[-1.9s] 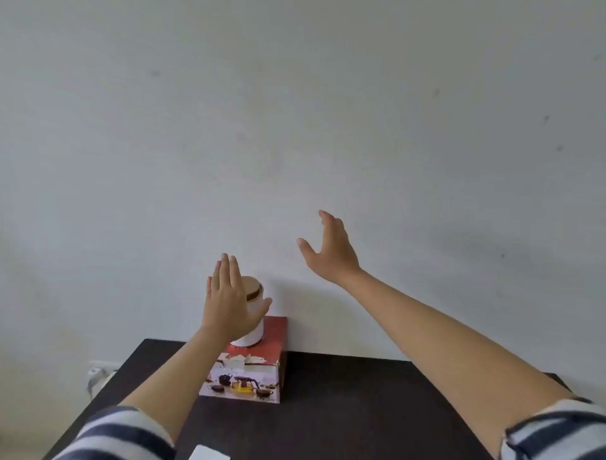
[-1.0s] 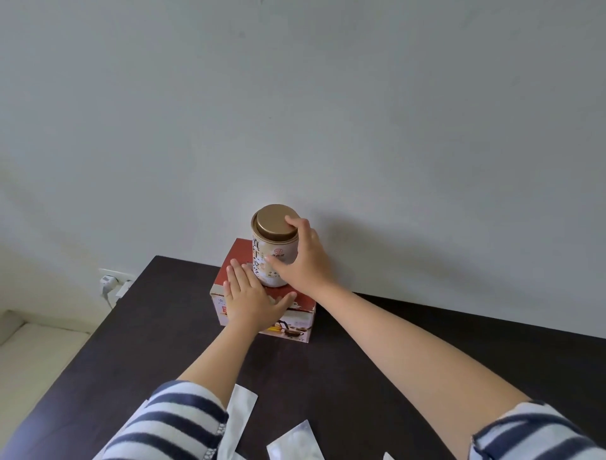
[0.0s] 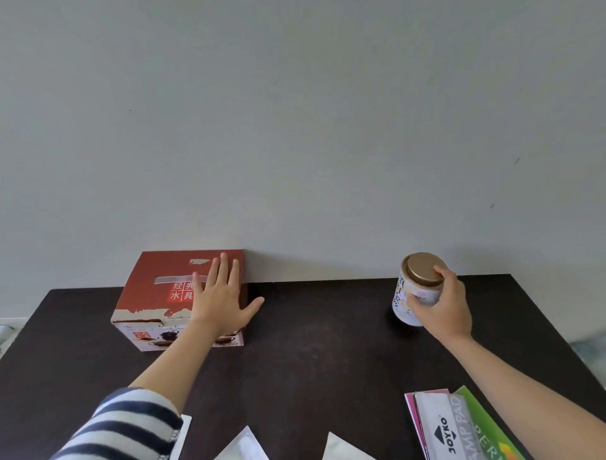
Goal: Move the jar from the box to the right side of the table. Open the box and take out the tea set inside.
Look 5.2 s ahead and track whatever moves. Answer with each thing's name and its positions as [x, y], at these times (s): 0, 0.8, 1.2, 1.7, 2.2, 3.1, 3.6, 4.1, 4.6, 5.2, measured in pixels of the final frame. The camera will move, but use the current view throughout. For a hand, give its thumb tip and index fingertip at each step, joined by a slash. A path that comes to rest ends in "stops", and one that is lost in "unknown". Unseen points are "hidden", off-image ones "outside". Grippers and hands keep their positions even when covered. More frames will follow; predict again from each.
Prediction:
white jar with gold lid: [419, 289] [443, 274] stops
red cardboard box: [182, 300] [182, 300] [182, 300] [182, 300] [184, 302] [189, 301] [184, 309] [172, 356] [175, 350] [183, 345]
left hand: [262, 295]/[234, 257] [263, 294]/[236, 259] [264, 294]/[236, 258] [202, 290]/[177, 266] [159, 307]/[138, 281] [179, 325]/[124, 284] [175, 333]/[125, 309] [158, 387]/[98, 350] [142, 291]/[115, 262] [139, 306]/[139, 281]
right hand: [407, 299]/[435, 269] [434, 281]/[463, 260] [408, 294]/[435, 268] [252, 311]/[267, 274] [197, 340]/[200, 317] [213, 326]/[244, 289] [196, 349]/[233, 295] [186, 406]/[227, 334] [190, 314]/[225, 261] [176, 349]/[173, 312]

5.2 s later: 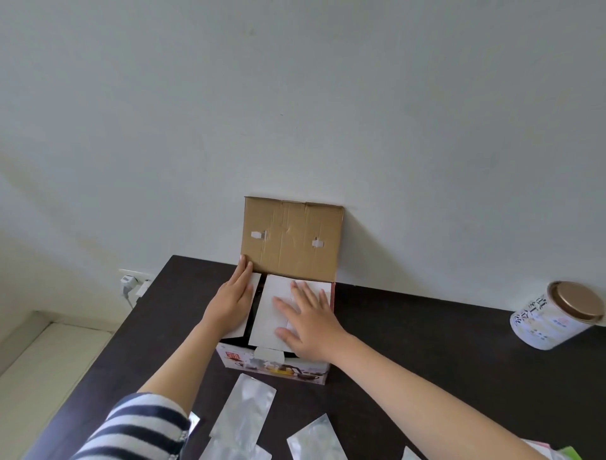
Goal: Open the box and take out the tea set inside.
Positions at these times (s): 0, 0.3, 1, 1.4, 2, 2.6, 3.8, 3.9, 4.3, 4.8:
round wooden coaster: hidden hidden [308, 307] [308, 307] [308, 307] [308, 307] [306, 302] [306, 300] [388, 301] [438, 321]
left hand: [250, 281]/[250, 260] [247, 283]/[250, 261] [249, 282]/[252, 259] [251, 281]/[252, 260] [264, 290]/[252, 260] [227, 286]/[245, 266] [272, 295]/[241, 275] stops
right hand: [278, 325]/[276, 292] [269, 330]/[258, 301] [355, 270]/[355, 272] [338, 323]/[356, 291] [299, 322]/[314, 293] [301, 327]/[313, 297] [291, 323]/[314, 277] [292, 322]/[314, 280] [367, 315]/[396, 291] [417, 327]/[446, 315]

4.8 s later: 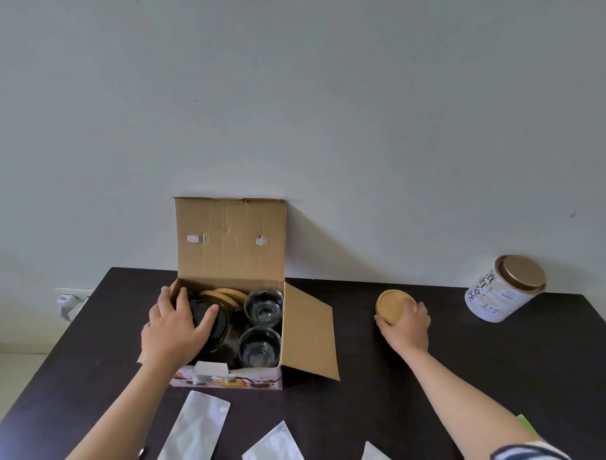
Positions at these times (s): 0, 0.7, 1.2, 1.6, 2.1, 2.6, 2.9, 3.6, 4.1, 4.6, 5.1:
glass cup with black handle: [264, 307] [264, 307] [256, 307] [275, 278] [434, 317] [446, 295] [447, 288] [449, 293] stops
glass cup with black handle: [259, 347] [259, 347] [259, 347] [259, 347] [259, 347] [259, 347] [259, 347] [259, 347] [250, 336] [363, 322] [443, 340]
right hand: [375, 315]/[403, 300] [325, 293]/[340, 270] [240, 317]/[265, 285] [257, 292]/[287, 259] [419, 330]/[442, 310] [438, 307]/[445, 278] [440, 296]/[446, 271] [255, 323]/[259, 293] [229, 351]/[248, 321] [345, 328]/[370, 303] [425, 339]/[450, 332]

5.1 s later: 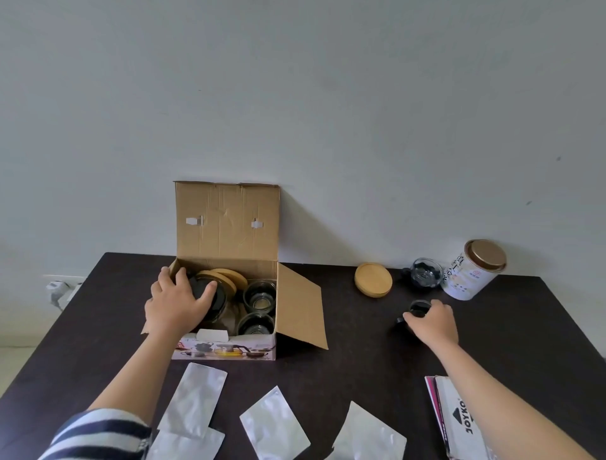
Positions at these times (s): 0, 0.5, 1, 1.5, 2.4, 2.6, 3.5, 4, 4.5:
glass cup with black handle: [419, 314] [427, 295] [432, 299] stops
glass cup with black handle: [260, 297] [260, 297] [260, 297] [255, 291] [244, 280] [256, 264] [436, 340] [441, 331] [441, 331]
right hand: [404, 314]/[425, 308] [412, 294]/[438, 292] [330, 289]/[343, 272] [250, 303]/[255, 287] [238, 296]/[246, 267] [248, 281]/[267, 255] [431, 352]/[433, 328] [413, 337]/[420, 316] [233, 311]/[239, 287]

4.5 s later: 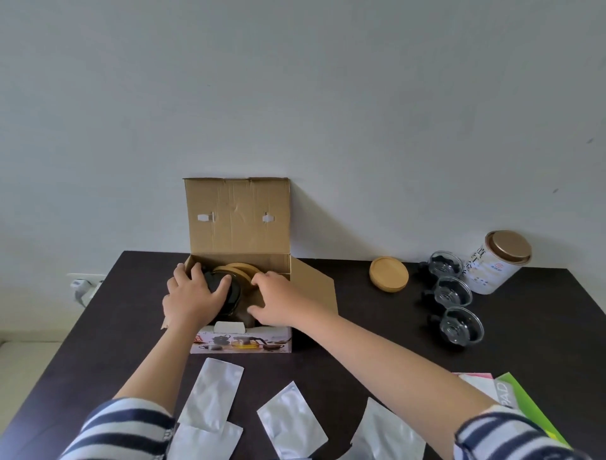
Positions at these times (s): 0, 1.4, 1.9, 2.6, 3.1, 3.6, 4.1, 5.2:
glass cup with black handle: hidden [377, 269] [510, 299] [495, 313] [501, 316] stops
stack of wooden coasters: [239, 274] [239, 274] [239, 274] [239, 274] [239, 274] [237, 272] [231, 273] [376, 315]
right hand: [248, 307]/[253, 283] [368, 276]/[382, 262] [490, 287]/[521, 294] [481, 304]/[511, 300] [357, 265]/[364, 249] [241, 268]/[261, 275] [220, 261]/[246, 276] [357, 324]/[387, 310]

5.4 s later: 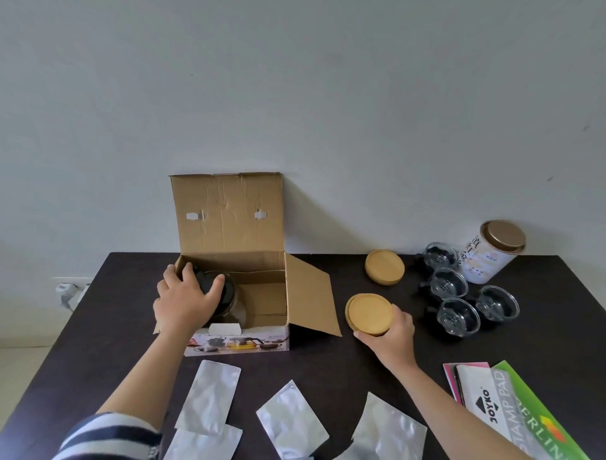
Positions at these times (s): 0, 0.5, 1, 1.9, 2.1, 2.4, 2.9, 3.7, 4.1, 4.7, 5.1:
red cardboard box: [234, 304] [234, 304] [234, 304] [234, 305] [233, 306] [215, 312] [188, 316] [182, 313] [186, 311] [190, 309] [192, 309]
stack of wooden coasters: [369, 314] [365, 311] [377, 298] stops
glass teapot with black lid: [220, 298] [220, 298] [220, 298] [220, 298] [220, 298] [220, 298] [190, 298] [267, 252] [323, 282] [323, 278] [319, 281]
left hand: [220, 275]/[187, 264] [219, 275]/[187, 264] [219, 276]/[187, 264] [228, 283]/[182, 258] [217, 324]/[177, 261] [191, 333]/[160, 265] [167, 342]/[140, 263] [159, 340]/[129, 264] [162, 341]/[134, 262] [165, 340]/[133, 264] [166, 338]/[135, 263]
right hand: [354, 337]/[386, 309] [348, 327]/[385, 300] [358, 311]/[400, 290] [272, 278]/[276, 265] [274, 265]/[279, 257] [268, 271]/[273, 266] [152, 314]/[188, 265] [246, 260]/[285, 214] [302, 283]/[335, 253] [311, 275]/[351, 249] [268, 337]/[271, 344]

